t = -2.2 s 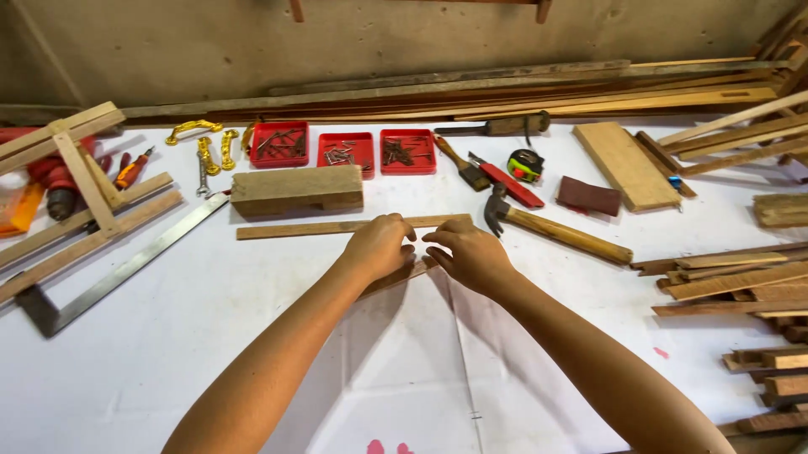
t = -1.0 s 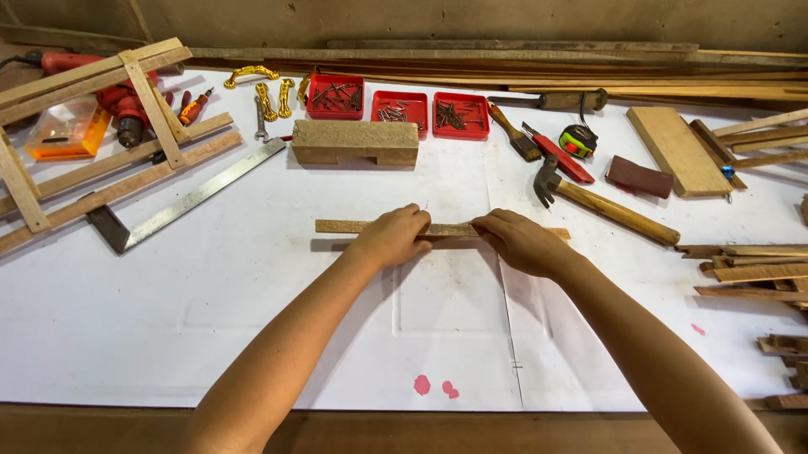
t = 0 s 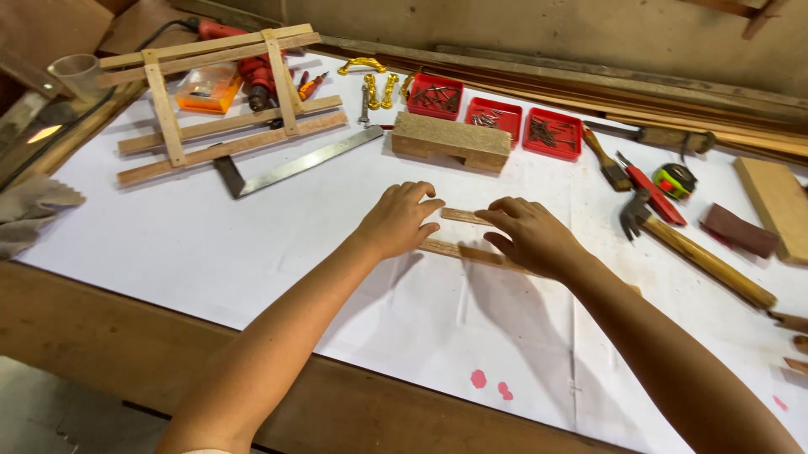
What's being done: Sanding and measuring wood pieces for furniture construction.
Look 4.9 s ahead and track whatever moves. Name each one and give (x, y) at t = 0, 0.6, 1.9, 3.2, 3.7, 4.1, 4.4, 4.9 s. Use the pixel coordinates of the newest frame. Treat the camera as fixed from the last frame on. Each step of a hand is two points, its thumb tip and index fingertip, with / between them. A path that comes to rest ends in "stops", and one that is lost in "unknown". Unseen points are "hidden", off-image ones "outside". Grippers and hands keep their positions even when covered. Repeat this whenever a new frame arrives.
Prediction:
metal try square: (303, 163) (303, 163) (281, 183) (275, 164) (284, 152) (307, 143) (416, 164) (527, 190)
left hand: (437, 228)/(441, 206) (264, 162)/(261, 139) (286, 196)/(275, 175) (266, 150)/(265, 143) (282, 145)/(266, 169) (310, 144)/(304, 157) (420, 170)/(417, 172) (538, 203)/(535, 213)
right hand: (487, 238)/(478, 214) (302, 161)/(286, 145) (288, 190)/(283, 176) (287, 164)/(277, 155) (294, 157)/(291, 153) (322, 142)/(301, 119) (404, 138)/(409, 111) (520, 173)/(507, 166)

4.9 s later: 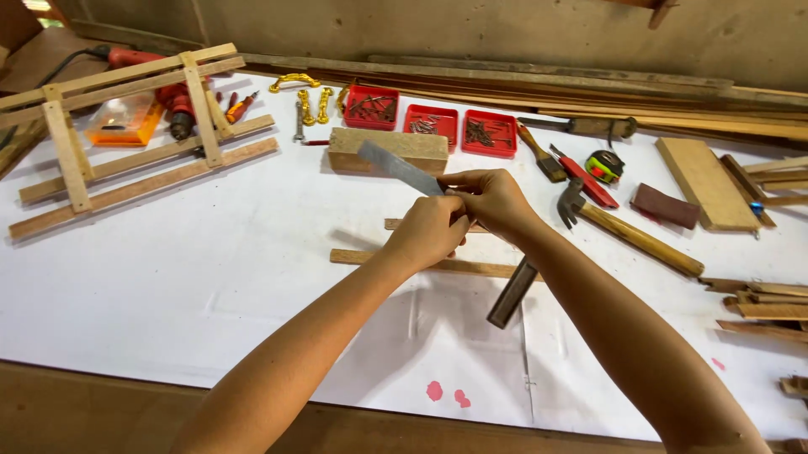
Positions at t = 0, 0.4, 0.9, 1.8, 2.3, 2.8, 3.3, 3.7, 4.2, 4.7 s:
metal try square: (461, 202) (547, 258) (601, 286) (607, 283) (611, 284) (625, 277) (609, 286) (609, 287) (587, 281) (590, 282)
left hand: (470, 216)/(469, 225) (526, 267)/(516, 253) (553, 284)/(567, 256) (564, 282)/(565, 266) (569, 287)/(569, 266) (575, 281)/(575, 260) (560, 294)/(555, 268) (539, 289)/(544, 259) (521, 283)/(516, 268) (523, 283)/(514, 269)
right hand: (450, 188)/(438, 181) (529, 247)/(523, 246) (583, 277)/(574, 275) (601, 288)/(596, 268) (611, 294)/(604, 271) (625, 285)/(618, 260) (609, 299)/(593, 273) (593, 297)/(582, 274) (588, 293)/(575, 272) (587, 293)/(575, 272)

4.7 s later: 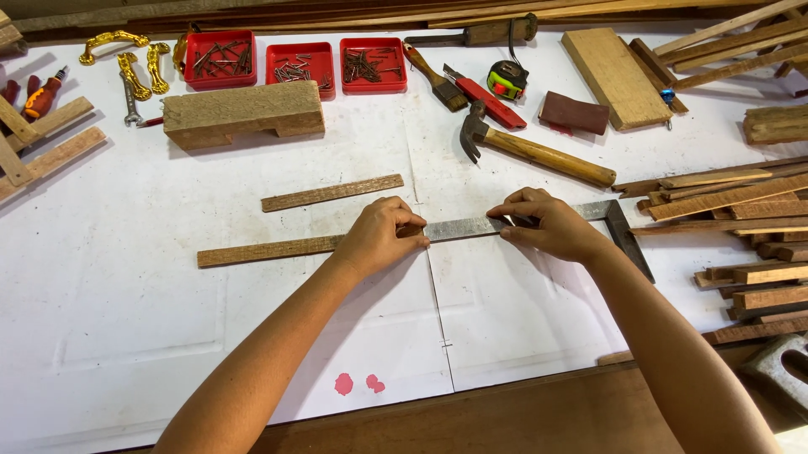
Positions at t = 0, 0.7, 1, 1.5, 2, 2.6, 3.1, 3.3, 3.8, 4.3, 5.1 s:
metal try square: (508, 223) (509, 228) (522, 230) stops
red pencil: (151, 122) (151, 122) (151, 122) (151, 122) (151, 122) (158, 120) (122, 106) (119, 114) (190, 141) (379, 201) (427, 221)
left hand: (431, 245)/(423, 230) (428, 247)/(416, 226) (392, 233)/(386, 217) (197, 213)/(190, 200) (87, 133)/(80, 122) (125, 121)/(130, 119) (103, 122)/(103, 120) (107, 128)/(114, 124) (187, 158)/(195, 169) (372, 219)/(374, 215) (409, 234)/(401, 229)
right hand: (502, 239)/(488, 218) (489, 240)/(474, 213) (441, 231)/(427, 206) (240, 212)/(216, 193) (107, 120)/(103, 114) (161, 120)/(159, 118) (127, 110)/(121, 104) (119, 113)/(118, 109) (187, 146)/(182, 140) (372, 211)/(376, 210) (416, 223)/(420, 222)

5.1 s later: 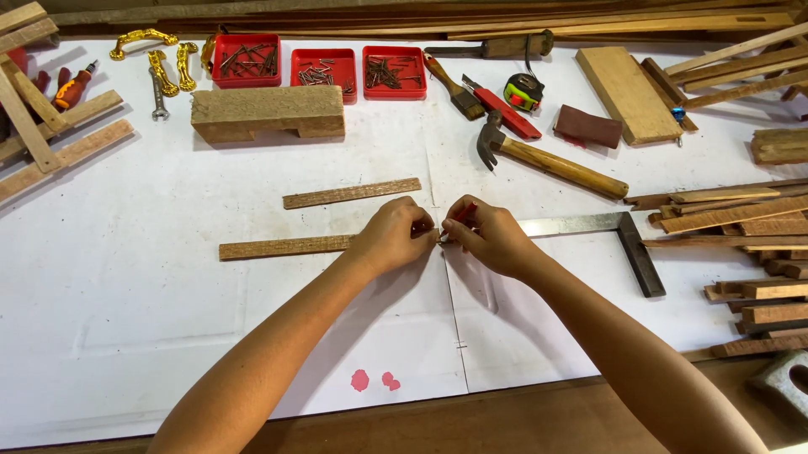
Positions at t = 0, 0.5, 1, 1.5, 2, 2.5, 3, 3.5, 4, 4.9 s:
metal try square: (543, 227) (543, 227) (543, 227) (529, 238) (513, 231) (456, 223) (427, 235) (414, 231) (420, 230) (429, 230)
red pencil: (454, 224) (456, 222) (459, 222) (497, 209) (471, 180) (460, 183) (442, 187) (468, 198) (478, 214) (466, 222)
left hand: (437, 236)/(428, 231) (439, 233)/(431, 227) (437, 237)/(431, 228) (432, 251)/(430, 233) (430, 208)/(428, 196) (427, 188)/(427, 182) (426, 237)/(411, 175) (415, 242)/(410, 192) (442, 261)/(417, 206) (446, 270)/(426, 205)
right hand: (446, 225)/(448, 225) (444, 223)/(450, 219) (450, 219)/(454, 220) (494, 246)/(496, 231) (462, 224)/(465, 205) (429, 195)/(436, 187) (419, 202)/(423, 188) (445, 205)/(443, 189) (458, 215)/(449, 207) (456, 221)/(457, 225)

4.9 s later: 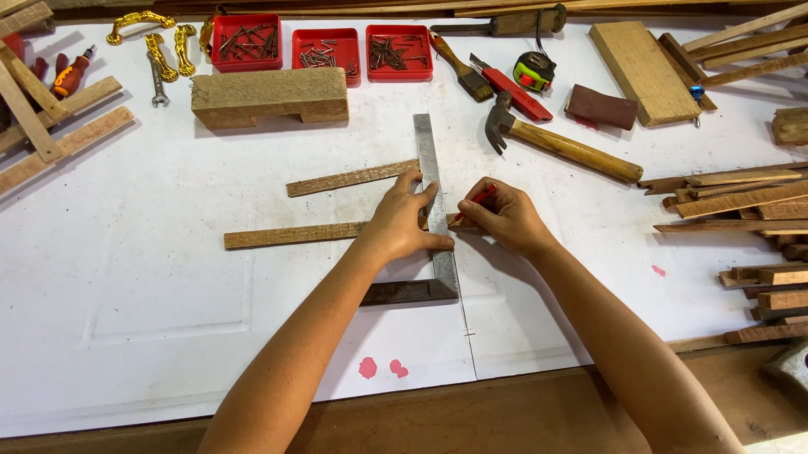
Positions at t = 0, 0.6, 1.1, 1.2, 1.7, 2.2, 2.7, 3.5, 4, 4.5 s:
long wooden strip: (356, 230) (356, 230) (356, 230) (356, 230) (356, 230) (356, 230) (356, 230) (332, 237) (201, 189) (162, 204)
metal try square: (437, 212) (436, 209) (439, 209) (439, 211) (440, 216) (433, 227) (354, 212) (143, 210) (31, 249) outside
red pencil: (475, 204) (471, 201) (475, 200) (475, 200) (491, 181) (460, 223) (389, 225) hidden hidden (179, 201)
left hand: (454, 254)/(433, 186) (460, 252)/(434, 186) (462, 252)/(436, 187) (462, 252)/(436, 186) (450, 230)/(446, 192) (422, 202)/(439, 198) (338, 190)/(334, 130) (190, 207)/(185, 176) (95, 244)/(92, 217) (61, 268)/(57, 243)
right hand: (464, 203)/(465, 207) (461, 200)/(464, 204) (464, 199)/(466, 203) (463, 199)/(466, 203) (501, 168)/(484, 181) (435, 240)/(453, 223) (365, 246)/(378, 241) (256, 241)/(253, 231) (167, 232)/(159, 222) (173, 232)/(160, 213)

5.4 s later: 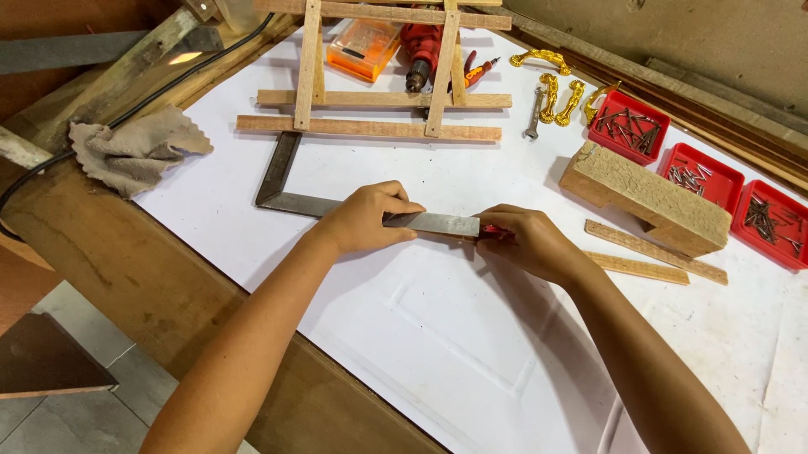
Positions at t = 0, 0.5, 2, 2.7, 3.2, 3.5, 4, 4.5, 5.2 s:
long wooden strip: (587, 260) (608, 264) (581, 259) stops
metal try square: (379, 217) (376, 218) (385, 219) (384, 221) (369, 221) (369, 215) (368, 214) (368, 213) (401, 220)
red pencil: (495, 231) (508, 240) (497, 234) (496, 236) (504, 224) (509, 213) (506, 210) (507, 214) (555, 202)
left hand: (414, 240)/(425, 212) (406, 235)/(425, 214) (408, 238)/(421, 220) (411, 239)/(417, 222) (461, 249)/(465, 233) (464, 249)/(463, 230) (466, 245)/(464, 225) (465, 245)/(464, 225) (513, 213)/(507, 195)
right hand: (483, 247)/(472, 227) (496, 253)/(483, 236) (479, 245)/(478, 227) (479, 246)/(478, 229) (493, 236)/(486, 224) (505, 198)/(496, 223) (489, 211)/(491, 222) (492, 211)/(492, 220) (551, 192)/(532, 198)

